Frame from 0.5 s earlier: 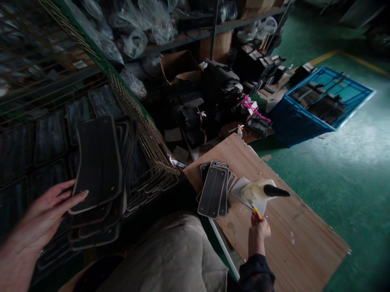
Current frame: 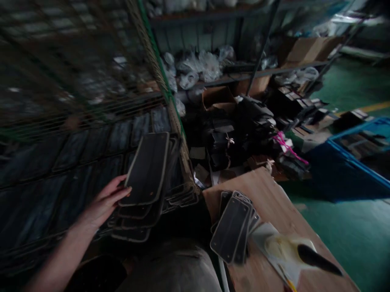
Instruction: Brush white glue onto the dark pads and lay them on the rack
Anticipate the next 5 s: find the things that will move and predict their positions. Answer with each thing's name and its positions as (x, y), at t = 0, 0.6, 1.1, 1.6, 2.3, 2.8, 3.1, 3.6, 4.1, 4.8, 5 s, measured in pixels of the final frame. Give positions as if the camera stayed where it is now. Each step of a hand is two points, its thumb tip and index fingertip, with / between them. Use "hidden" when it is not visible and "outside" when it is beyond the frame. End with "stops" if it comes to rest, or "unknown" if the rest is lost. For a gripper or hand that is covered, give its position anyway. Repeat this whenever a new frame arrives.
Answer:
yellow-handled glue brush: (247, 240) (153, 151) (141, 133) (128, 179) (135, 133) (114, 192) (131, 137) (124, 170) (152, 140) (151, 149) (150, 152)
dark pad with light trim: (147, 168) (132, 172) (135, 173) (135, 173) (134, 175) (132, 170) (132, 173) (135, 171) (138, 171) stops
left hand: (134, 187)/(132, 176) (117, 192)/(123, 182) (120, 196)/(125, 186) (119, 196)/(125, 187) (118, 196)/(124, 187) (111, 195)/(123, 186) (112, 194)/(125, 185) (114, 195)/(124, 186) (116, 194)/(126, 186) stops

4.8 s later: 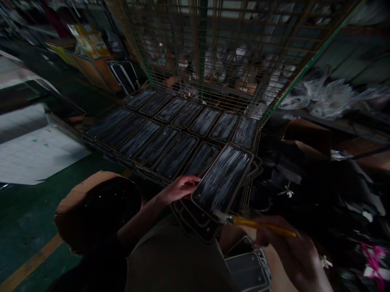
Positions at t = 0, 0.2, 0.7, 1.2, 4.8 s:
yellow-handled glue brush: (262, 186) (262, 190) (252, 153) (249, 168) (236, 169)
dark pad with light trim: (224, 180) (222, 182) (221, 184) (222, 182) (135, 97)
left hand: (200, 189)/(200, 181) (200, 190)/(201, 182) (200, 190)/(202, 182) (199, 191)/(202, 182) (174, 121)/(174, 121)

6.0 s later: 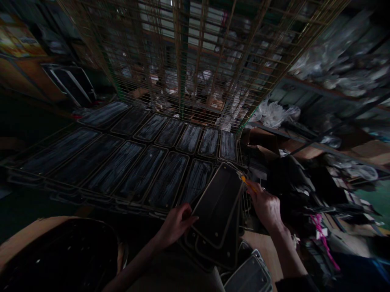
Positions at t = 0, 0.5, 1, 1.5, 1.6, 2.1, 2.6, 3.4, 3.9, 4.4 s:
yellow-handled glue brush: (246, 182) (228, 242) (246, 180) (217, 235) (222, 229) (236, 179) (234, 184) (224, 234) (228, 234) (255, 201)
right hand: (250, 188)/(248, 183) (239, 255)/(230, 242) (249, 183)/(246, 178) (227, 242)/(219, 235) (231, 229)/(223, 226) (243, 181)/(239, 179) (239, 189)/(235, 185) (232, 246)/(226, 236) (238, 240)/(231, 235) (264, 207)/(259, 201)

